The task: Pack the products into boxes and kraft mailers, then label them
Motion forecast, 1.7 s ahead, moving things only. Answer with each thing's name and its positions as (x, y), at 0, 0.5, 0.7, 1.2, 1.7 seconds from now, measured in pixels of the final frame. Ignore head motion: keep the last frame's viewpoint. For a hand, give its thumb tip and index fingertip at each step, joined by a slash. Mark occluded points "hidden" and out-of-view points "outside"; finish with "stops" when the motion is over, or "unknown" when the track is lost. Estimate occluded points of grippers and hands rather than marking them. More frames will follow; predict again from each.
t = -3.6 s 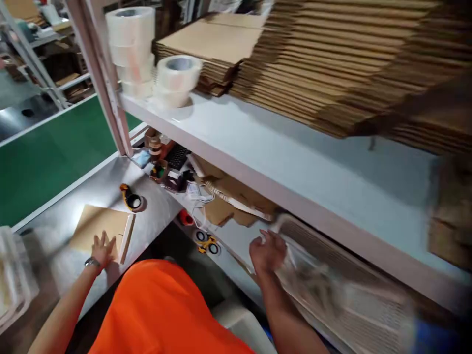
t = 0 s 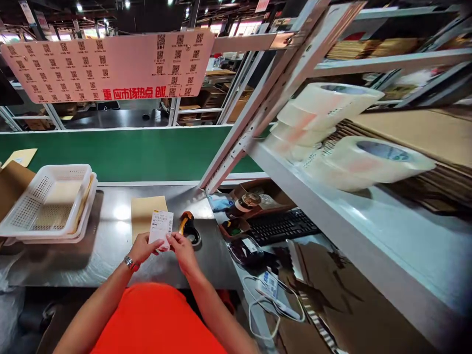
white shipping label: (161, 228) (160, 228) (158, 230) (158, 231) (164, 237)
left hand: (160, 232)/(160, 234) (166, 236)/(165, 240) (166, 238)/(164, 240) (166, 239)/(163, 243) (165, 244)/(162, 237)

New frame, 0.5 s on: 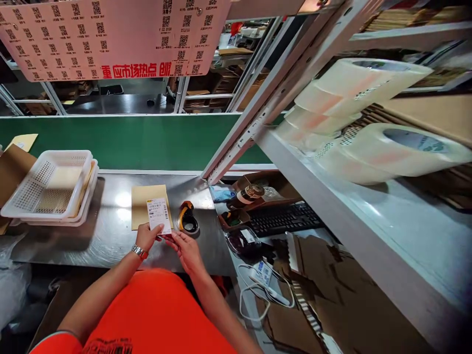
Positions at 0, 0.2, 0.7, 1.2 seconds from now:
white shipping label: (159, 215) (157, 216) (157, 218) (163, 224)

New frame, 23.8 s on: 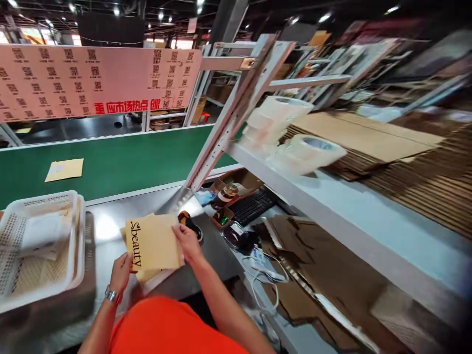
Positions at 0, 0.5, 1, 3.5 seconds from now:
tan packet printed 'beauty': (154, 243) (166, 255) (179, 256) hidden
left hand: (135, 252)/(135, 264) (167, 257)/(164, 247) (166, 247)/(164, 244) (18, 237)/(18, 242)

